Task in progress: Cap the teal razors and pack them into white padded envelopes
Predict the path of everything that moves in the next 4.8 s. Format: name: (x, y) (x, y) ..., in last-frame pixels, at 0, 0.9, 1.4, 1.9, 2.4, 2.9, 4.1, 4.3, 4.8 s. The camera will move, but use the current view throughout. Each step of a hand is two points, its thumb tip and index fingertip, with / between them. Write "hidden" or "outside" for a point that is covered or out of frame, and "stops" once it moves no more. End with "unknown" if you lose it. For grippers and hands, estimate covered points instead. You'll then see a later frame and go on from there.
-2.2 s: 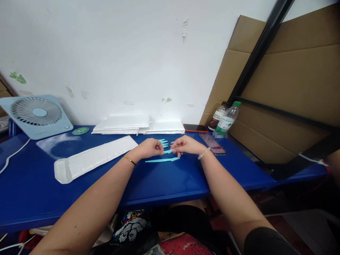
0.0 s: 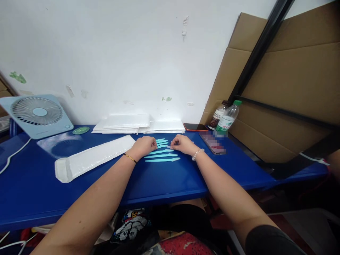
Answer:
left hand: (156, 148)/(154, 149) (154, 147)/(154, 149) (160, 148)/(157, 149) (154, 146)/(154, 147) (157, 149)/(157, 150) (152, 143)/(150, 143) (159, 142)/(157, 144) (157, 146)/(156, 147) (152, 145)/(151, 147)
right hand: (172, 148)/(172, 147) (173, 148)/(171, 147) (175, 144)/(172, 144) (174, 145)/(174, 145) (170, 148)/(169, 148) (180, 140)/(182, 141) (173, 134)/(175, 135) (178, 136)/(179, 137) (181, 147)/(183, 148)

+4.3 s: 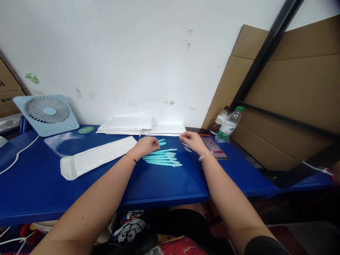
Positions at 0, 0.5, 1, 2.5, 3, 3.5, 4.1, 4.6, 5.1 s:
right hand: (181, 139)/(181, 140) (183, 150)/(185, 151) (179, 140)/(178, 141) (183, 144)/(179, 141) (177, 136)/(179, 140) (179, 138)/(180, 142) (185, 147)/(186, 147) (183, 148)/(179, 147) (178, 140)/(178, 139)

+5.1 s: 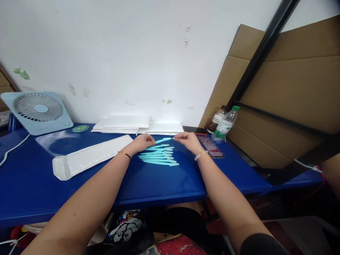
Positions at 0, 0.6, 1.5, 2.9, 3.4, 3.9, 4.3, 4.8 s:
white padded envelope: (93, 156) (93, 156) (93, 156) (93, 156) (111, 162) (160, 167) (164, 158) (167, 151)
bunch of teal razors: (159, 155) (159, 155) (163, 156) (188, 157) (195, 154) (204, 155) (202, 156) (190, 137)
left hand: (157, 144)/(154, 145) (157, 145)/(154, 145) (159, 161)/(159, 156) (180, 180)/(175, 173) (115, 151)/(106, 147) (152, 183)/(165, 149) (167, 167)/(172, 153) (172, 153)/(173, 146)
right hand: (175, 139)/(175, 138) (174, 139)/(175, 138) (165, 163)/(162, 154) (185, 148)/(185, 156) (188, 147)/(187, 150) (205, 142)/(205, 151) (205, 145)/(204, 151) (178, 138)/(178, 135)

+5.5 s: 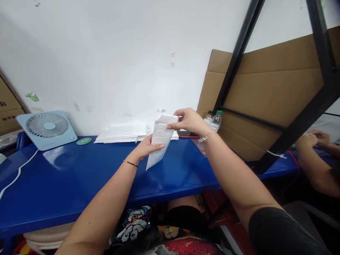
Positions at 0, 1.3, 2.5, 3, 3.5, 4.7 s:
white padded envelope: (161, 140) (164, 172) (160, 131) stops
white padded envelope: hidden hidden (127, 132) (125, 133) (138, 142) (90, 116)
left hand: (162, 145)/(164, 137) (160, 197)/(164, 189) unknown
right hand: (169, 129)/(174, 126) (171, 198)/(168, 190) (172, 130)/(174, 131) (145, 134)/(144, 132) (158, 140)/(153, 140) (152, 160)/(151, 149)

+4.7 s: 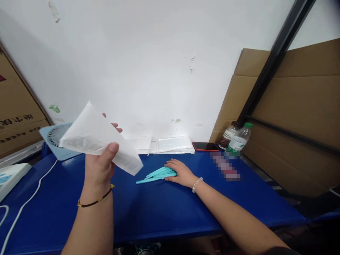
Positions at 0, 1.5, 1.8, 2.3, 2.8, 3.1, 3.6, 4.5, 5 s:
white padded envelope: (101, 138) (116, 178) stops
bunch of teal razors: (159, 174) (177, 179) stops
left hand: (120, 143)/(109, 121) (167, 167)/(166, 168) (171, 176)/(168, 175) (168, 170)/(166, 170) (170, 167)/(168, 165) (175, 172)/(173, 171) (172, 172)/(172, 162) (170, 169)/(170, 162) (175, 175)/(173, 175)
right hand: (166, 181)/(164, 166) (186, 165)/(186, 165) (179, 174)/(180, 172) (183, 168)/(186, 169) (183, 178)/(186, 177) (182, 172)/(185, 172) (186, 178)/(187, 175) (186, 169)/(187, 169) (181, 176)/(184, 174)

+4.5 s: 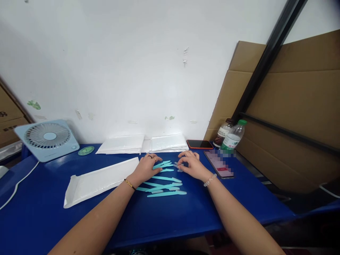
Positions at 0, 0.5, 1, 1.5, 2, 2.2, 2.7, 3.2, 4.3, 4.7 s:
teal razor: (167, 193) (167, 193) (167, 193) (167, 193) (167, 193) (167, 193) (167, 193) (167, 193) (169, 184) (169, 175)
teal razor: (150, 190) (150, 190) (150, 190) (150, 190) (150, 190) (150, 190) (150, 190) (159, 182) hidden hidden
left hand: (162, 169)/(162, 162) (167, 175)/(165, 175) (162, 170)/(162, 162) (165, 169)/(163, 172) (162, 169)/(161, 166) (165, 179)/(164, 178) (160, 168)/(159, 169) (154, 183)/(153, 183) (167, 185)/(164, 186) (165, 178)/(161, 179)
right hand: (179, 168)/(180, 168) (173, 175)/(177, 174) (177, 181)/(179, 178) (176, 171)/(178, 171) (173, 191)/(175, 186) (173, 185)/(175, 182) (180, 168)/(183, 168) (174, 170)/(176, 172) (178, 171)/(178, 172) (179, 174)/(179, 174)

